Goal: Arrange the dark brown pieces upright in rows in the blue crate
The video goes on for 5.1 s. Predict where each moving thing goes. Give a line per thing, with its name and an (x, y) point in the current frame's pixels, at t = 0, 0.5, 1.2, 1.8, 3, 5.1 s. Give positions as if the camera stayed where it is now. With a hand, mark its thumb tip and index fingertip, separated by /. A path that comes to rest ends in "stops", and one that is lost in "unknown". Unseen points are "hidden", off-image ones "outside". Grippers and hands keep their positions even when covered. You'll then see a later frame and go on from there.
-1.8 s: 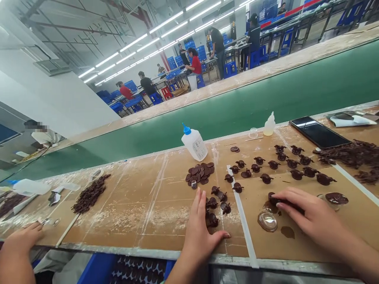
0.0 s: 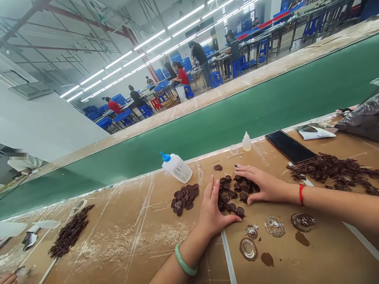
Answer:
bunch of dark brown pieces: (236, 193) (234, 187) (231, 189) (228, 184) (332, 134) hidden
left hand: (242, 222)/(219, 181) (225, 211)/(210, 178) (239, 212)/(224, 170) (214, 171)/(221, 171) (331, 112)/(347, 113) (244, 205)/(242, 194)
right hand: (247, 201)/(236, 174) (247, 198)/(236, 166) (242, 209)/(223, 174) (223, 175)/(219, 168) (356, 111)/(334, 112) (257, 173)/(249, 172)

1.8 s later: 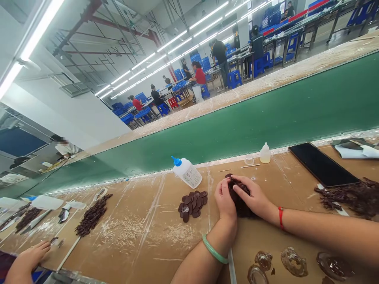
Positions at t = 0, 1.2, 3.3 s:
bunch of dark brown pieces: (240, 197) outside hidden
left hand: (225, 180)/(232, 181) outside (256, 224)/(255, 211)
right hand: (235, 187)/(231, 178) outside (275, 190)/(265, 186)

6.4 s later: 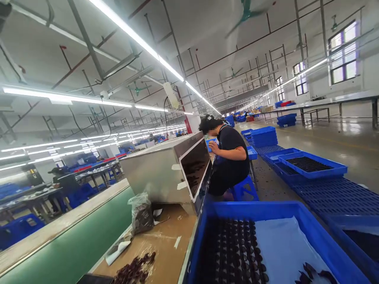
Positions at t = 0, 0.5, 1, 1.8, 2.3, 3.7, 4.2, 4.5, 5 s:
dark brown oval piece: hidden hidden hidden hidden hidden (296, 281) outside outside (294, 267)

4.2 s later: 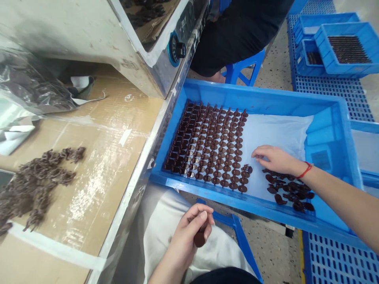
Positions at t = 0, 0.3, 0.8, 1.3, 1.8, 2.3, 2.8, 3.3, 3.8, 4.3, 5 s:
bunch of dark brown pieces: (200, 235) (200, 237) (200, 237) (202, 237) (201, 236) (201, 238) (203, 235) (209, 231) (211, 232) (208, 229) (205, 227)
dark brown oval piece: (248, 169) (249, 167) (258, 154) (257, 156) (246, 167) stops
dark brown oval piece: hidden hidden hidden hidden hidden hidden hidden hidden (231, 215) (253, 159) (247, 160)
left hand: (208, 212)/(212, 213) (209, 212)/(212, 214) (208, 213)/(212, 214) (210, 212)/(214, 214) (209, 213)/(213, 215) (209, 214)/(213, 216) (202, 219)/(213, 215) (205, 216)/(213, 213) (209, 217)/(215, 219) (206, 214)/(211, 218) (203, 212)/(208, 215)
right hand: (258, 159)/(253, 159) (250, 170)/(251, 167) (262, 151)/(254, 149) (252, 153)/(255, 157) (241, 164)/(247, 167) (241, 163)/(244, 166) (223, 219)/(221, 222) (223, 238)/(226, 240) (234, 230)/(240, 234) (251, 153)/(254, 157) (243, 156)/(247, 157)

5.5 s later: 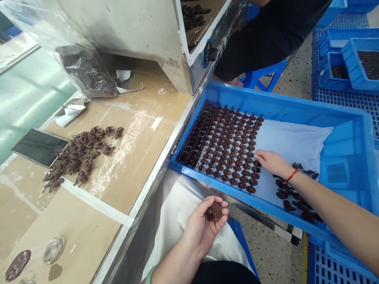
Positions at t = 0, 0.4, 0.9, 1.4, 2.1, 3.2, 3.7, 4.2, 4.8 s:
bunch of dark brown pieces: (214, 211) (217, 213) (216, 219) (224, 216) (221, 221) hidden hidden hidden hidden
dark brown oval piece: hidden hidden (230, 209) (227, 202) (263, 165) (257, 157) hidden hidden hidden
dark brown oval piece: hidden hidden hidden hidden hidden (215, 205) (218, 214) (215, 209) (224, 209)
left hand: (214, 199)/(220, 201) (214, 200)/(224, 201) (218, 207)/(224, 197) (234, 210)/(222, 200) (230, 201)/(226, 208) (219, 208)/(220, 201) (218, 215)/(220, 202) unknown
right hand: (252, 157)/(256, 160) (248, 167)/(247, 170) (232, 213)/(235, 214) (229, 209)/(229, 206) (263, 165)/(263, 170) (253, 151)/(257, 152) (221, 199)/(217, 197) (220, 205)/(221, 209) (227, 203)/(225, 208)

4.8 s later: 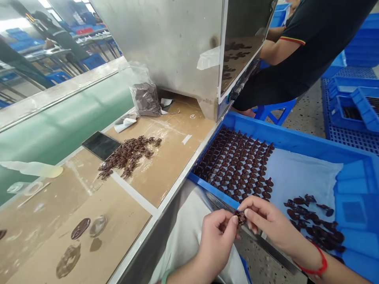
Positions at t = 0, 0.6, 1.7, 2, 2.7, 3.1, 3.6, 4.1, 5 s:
dark brown oval piece: (240, 217) (278, 170) (271, 175) stops
dark brown oval piece: hidden hidden hidden (302, 194) (288, 179) (289, 180) (275, 170) stops
left hand: (242, 217)/(240, 231) (226, 208)/(229, 208) (226, 212)/(231, 215) stops
right hand: (243, 211)/(240, 217) (275, 164)/(281, 168) (277, 167)/(279, 165) (296, 193)/(299, 193) (290, 177)/(295, 180) (283, 174)/(287, 177) (269, 166)/(273, 168) (275, 165)/(277, 165) (281, 174)/(285, 175)

